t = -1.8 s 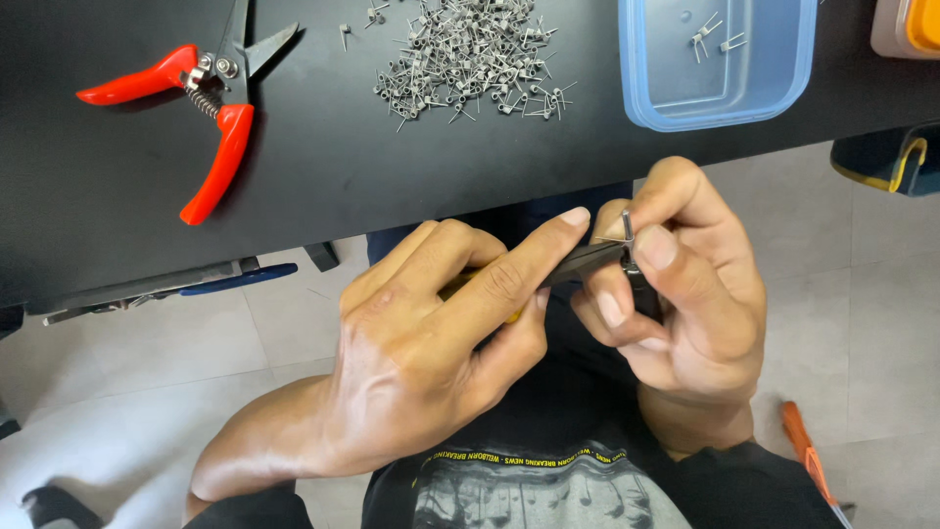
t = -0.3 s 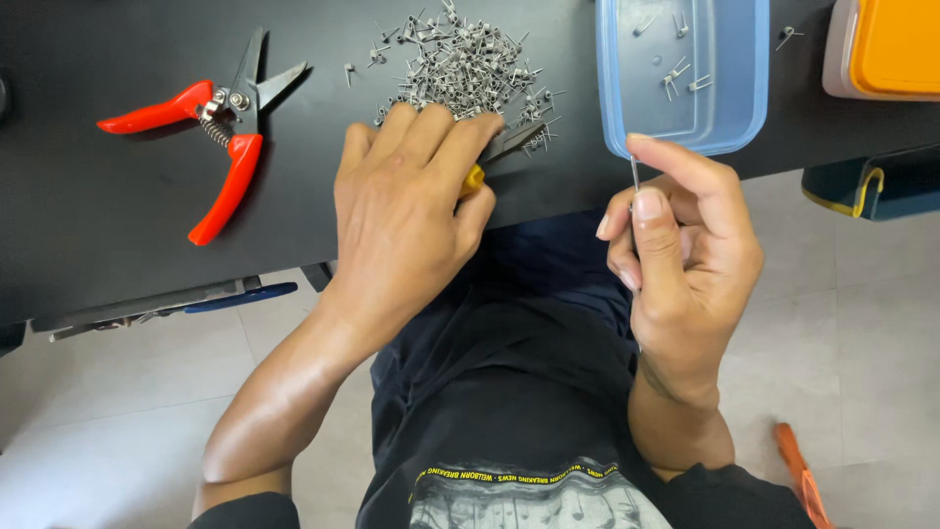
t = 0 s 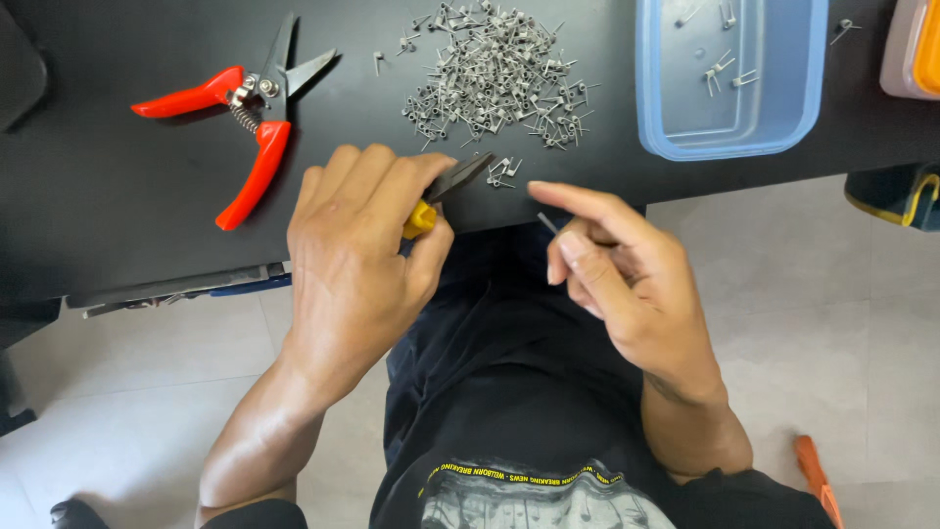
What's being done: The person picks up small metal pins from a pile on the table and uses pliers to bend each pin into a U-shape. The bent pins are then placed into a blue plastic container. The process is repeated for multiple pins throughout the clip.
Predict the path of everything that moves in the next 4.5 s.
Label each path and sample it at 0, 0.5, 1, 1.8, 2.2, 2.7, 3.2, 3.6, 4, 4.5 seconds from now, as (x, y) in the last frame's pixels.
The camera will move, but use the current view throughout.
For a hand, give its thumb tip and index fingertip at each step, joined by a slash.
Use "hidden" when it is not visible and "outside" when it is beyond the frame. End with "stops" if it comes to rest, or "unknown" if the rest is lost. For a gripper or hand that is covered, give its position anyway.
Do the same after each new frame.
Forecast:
yellow-handled pliers: (430, 204) (462, 184) (481, 179) (438, 225) (462, 231) (505, 261) (523, 278) (517, 279) (515, 275) (533, 278)
thin metal rod tool with black handle: (574, 250) (557, 228) (565, 231) (562, 246) (600, 232) (615, 237) (620, 258) (625, 272) (632, 253) (629, 272)
small coiled metal pin: hidden hidden hidden (516, 218) (564, 201) (586, 205) (605, 219) (611, 241) (629, 226) (624, 244)
left hand: (430, 211)/(452, 172) (467, 177)/(468, 162) (468, 177)/(480, 151) (499, 216)/(508, 215) (511, 236)/(512, 202) (512, 256)/(533, 195) (521, 274)/(543, 219) (512, 261)/(548, 221) (515, 267)/(549, 223) (527, 261)/(568, 222)
right hand: (573, 231)/(548, 180) (550, 218)/(528, 155) (566, 205)/(538, 161) (534, 239)/(556, 228) (563, 213)/(572, 198) (587, 213)/(604, 202) (617, 232)/(633, 215) (629, 244)/(619, 247) (658, 244)/(648, 228) (643, 246)/(643, 243)

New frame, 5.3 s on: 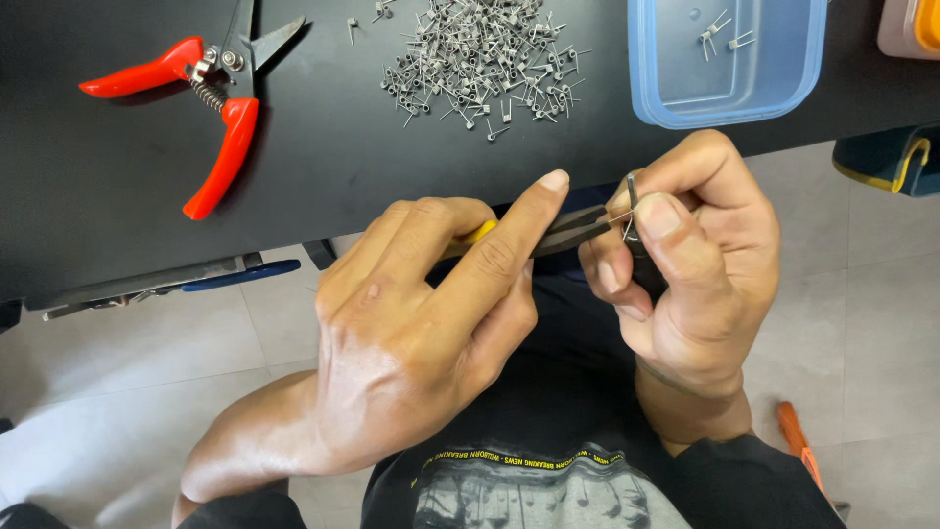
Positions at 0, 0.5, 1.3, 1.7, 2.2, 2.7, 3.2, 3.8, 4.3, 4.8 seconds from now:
yellow-handled pliers: (517, 245) (523, 252) (476, 175) (468, 252) (477, 233) (508, 262) (504, 278) (513, 257) (523, 274) (510, 249)
thin metal rod tool with black handle: (634, 238) (645, 232) (590, 207) (587, 259) (621, 208) (618, 229) (618, 263) (608, 240) (635, 254) (635, 232)
small coiled metal pin: (630, 213) (633, 206) (695, 88) stops
small coiled metal pin: hidden hidden (524, 150) (556, 228) (590, 184) (590, 199) (605, 233) (601, 213) (628, 229) (615, 199)
left hand: (504, 225)/(552, 185) (508, 232)/(555, 190) (504, 160)/(497, 156) (539, 227)/(530, 217) (514, 229)/(513, 168) (516, 252)/(538, 189) (514, 262)/(545, 212) (507, 251)/(543, 199) (504, 250)/(557, 216) (489, 232)/(542, 187)
right hand: (648, 198)/(642, 205) (645, 207)/(639, 216) (594, 182)/(571, 135) (596, 245)/(551, 209) (594, 193)/(595, 176) (600, 213)/(615, 191) (630, 218)/(619, 221) (629, 222)/(621, 210) (649, 219)/(630, 232) (625, 210)/(639, 203)

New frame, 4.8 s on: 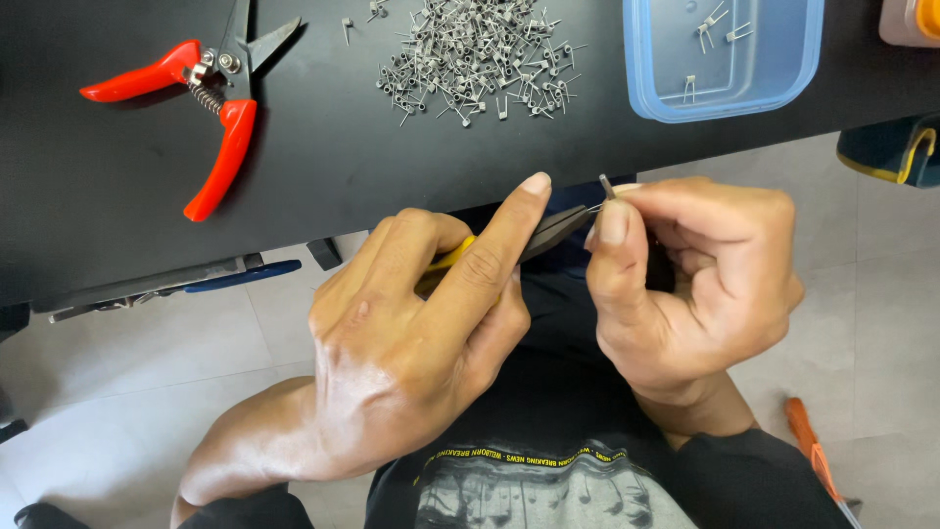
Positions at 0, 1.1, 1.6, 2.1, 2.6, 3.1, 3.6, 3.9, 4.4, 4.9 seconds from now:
yellow-handled pliers: (502, 251) (448, 148) (444, 226) (483, 244) (497, 269) (495, 270) (511, 261) (514, 279) (497, 255) (464, 202)
thin metal rod tool with black handle: (629, 232) (598, 201) (563, 246) (595, 210) (602, 237) (599, 241) (603, 244) (616, 254) (617, 230) (713, 182)
small coiled metal pin: (608, 200) (712, 51) stops
small coiled metal pin: hidden hidden (522, 209) (562, 186) (582, 200) (590, 213) (595, 217) (611, 229) (603, 194) (715, 142)
left hand: (482, 234)/(533, 189) (469, 138)/(457, 130) (508, 218)/(503, 208) (489, 239)/(506, 173) (495, 259)/(512, 202) (502, 256)/(522, 205) (509, 250)/(543, 198) (513, 259)/(549, 218) (493, 235)/(530, 186) (474, 189)/(489, 138)
right hand: (616, 211)/(633, 202) (596, 174)/(584, 137) (532, 221)/(526, 188) (567, 191)/(593, 183) (591, 211)/(608, 197) (608, 233)/(601, 221) (619, 226)/(618, 218) (630, 220)/(619, 227) (617, 201)/(627, 197) (736, 147)/(736, 148)

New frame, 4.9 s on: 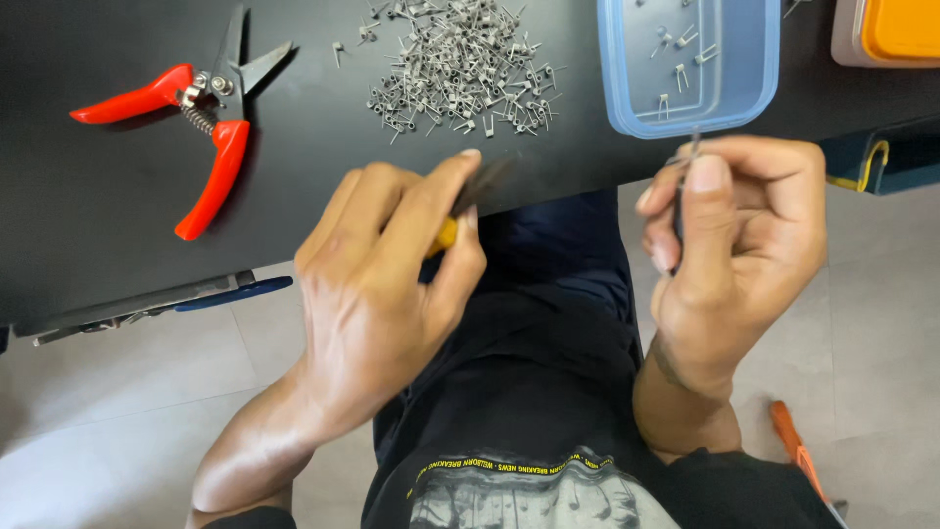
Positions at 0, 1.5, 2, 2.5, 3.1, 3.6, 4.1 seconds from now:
yellow-handled pliers: (452, 217) (501, 268) (498, 288) (492, 271) (517, 289) (509, 266) (432, 203)
thin metal rod tool with black handle: (684, 195) (606, 237) (610, 273) (607, 244) (618, 262) (619, 242) (681, 193)
small coiled metal pin: hidden (580, 207) (599, 246) (599, 214) (611, 237) (603, 210) (677, 155)
left hand: (462, 206)/(475, 158) (509, 260)/(530, 199) (504, 271)/(540, 224) (498, 264)/(525, 211) (515, 274)/(554, 229) (498, 251)/(538, 202) (445, 193)/(461, 144)
right hand: (704, 163)/(704, 164) (584, 222)/(600, 206) (624, 232)/(614, 234) (627, 237)/(615, 217) (629, 230)/(618, 241) (619, 216)/(627, 212) (694, 168)/(694, 165)

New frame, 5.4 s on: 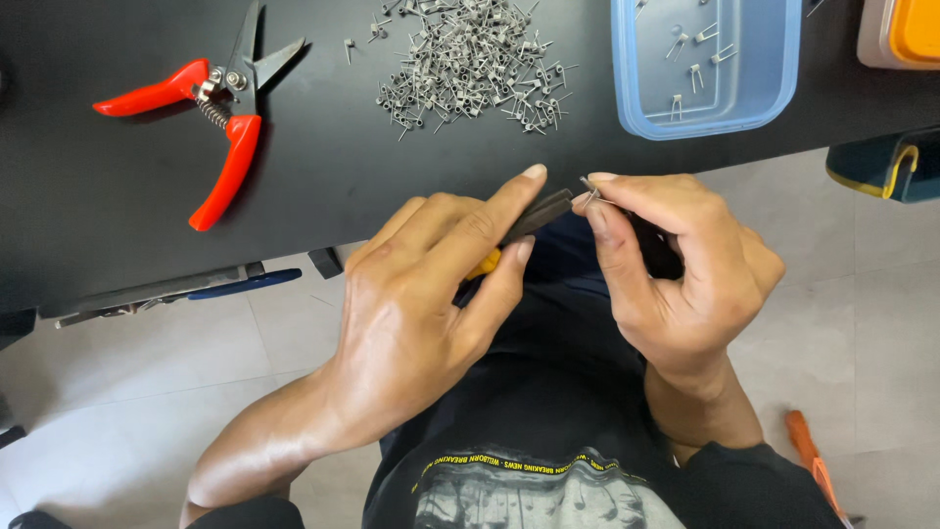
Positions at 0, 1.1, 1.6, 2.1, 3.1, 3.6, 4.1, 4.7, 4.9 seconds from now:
yellow-handled pliers: (495, 248) (520, 280) (529, 269) (520, 292) (403, 190) (403, 175) (417, 222) (474, 260) (481, 268)
thin metal rod tool with black handle: (626, 219) (626, 261) (621, 257) (629, 262) (702, 185) (591, 219) (538, 245) (584, 227) (588, 234)
small coiled metal pin: (593, 194) (616, 228) (615, 231) (622, 236) (699, 111) hidden hidden hidden hidden
small coiled metal pin: hidden hidden hidden hidden hidden hidden (496, 213) (554, 201) (560, 204)
left hand: (528, 245)/(535, 176) (534, 271)/(561, 217) (536, 260)/(568, 211) (526, 279)/(563, 233) (418, 185)/(428, 135) (415, 180)/(418, 149) (476, 214)/(477, 218) (484, 255)/(500, 192) (488, 261)/(504, 199)
right hand: (598, 199)/(613, 186) (633, 238)/(619, 236) (645, 238)/(640, 229) (637, 223)/(619, 247) (720, 165)/(728, 128) (586, 196)/(570, 160) (515, 229)/(518, 223) (558, 206)/(567, 197) (566, 213)/(577, 201)

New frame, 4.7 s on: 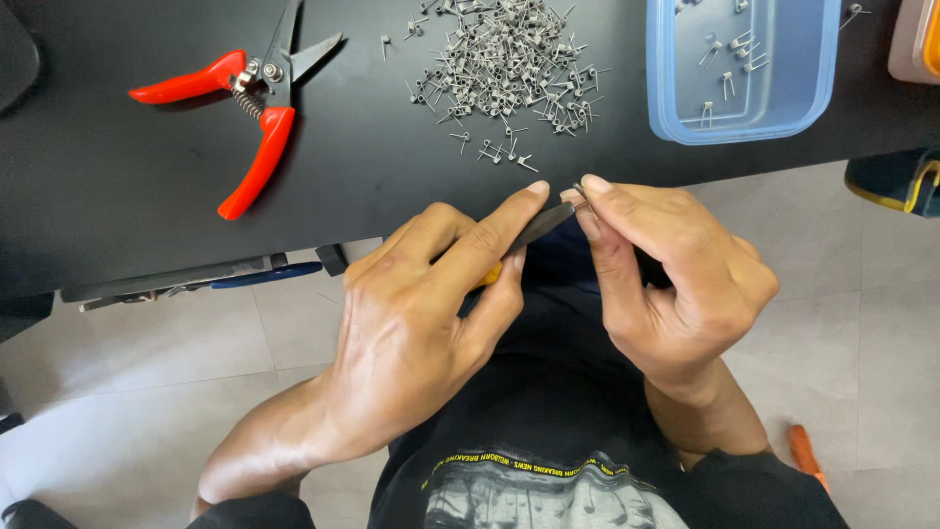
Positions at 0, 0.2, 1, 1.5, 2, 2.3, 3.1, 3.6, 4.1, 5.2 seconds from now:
yellow-handled pliers: (502, 256) (510, 264) (510, 276) (535, 265) (526, 286) (521, 258) (545, 254) (469, 171) (444, 171) (499, 234)
thin metal rod tool with black handle: (614, 226) (618, 234) (624, 249) (626, 252) (638, 264) (631, 242) (647, 245) (722, 185) (567, 219) (636, 208)
small coiled metal pin: (585, 200) (591, 203) (614, 219) (619, 224) (630, 239) (616, 209) (633, 213) hidden hidden hidden
left hand: (512, 251)/(532, 189) (515, 257)/(536, 196) (530, 271)/(548, 214) (543, 255)/(573, 206) (525, 272)/(567, 231) (515, 242)/(554, 197) (541, 240)/(578, 193) (476, 162)/(476, 141) (469, 147)/(465, 146) (529, 229)/(533, 169)
right hand: (588, 205)/(598, 196) (597, 212)/(607, 200) (637, 241)/(623, 225) (645, 234)/(640, 228) (648, 227)/(626, 244) (633, 213)/(640, 211) (646, 212)/(655, 219) (732, 155)/(754, 91) (566, 197)/(537, 166) (609, 186)/(607, 170)

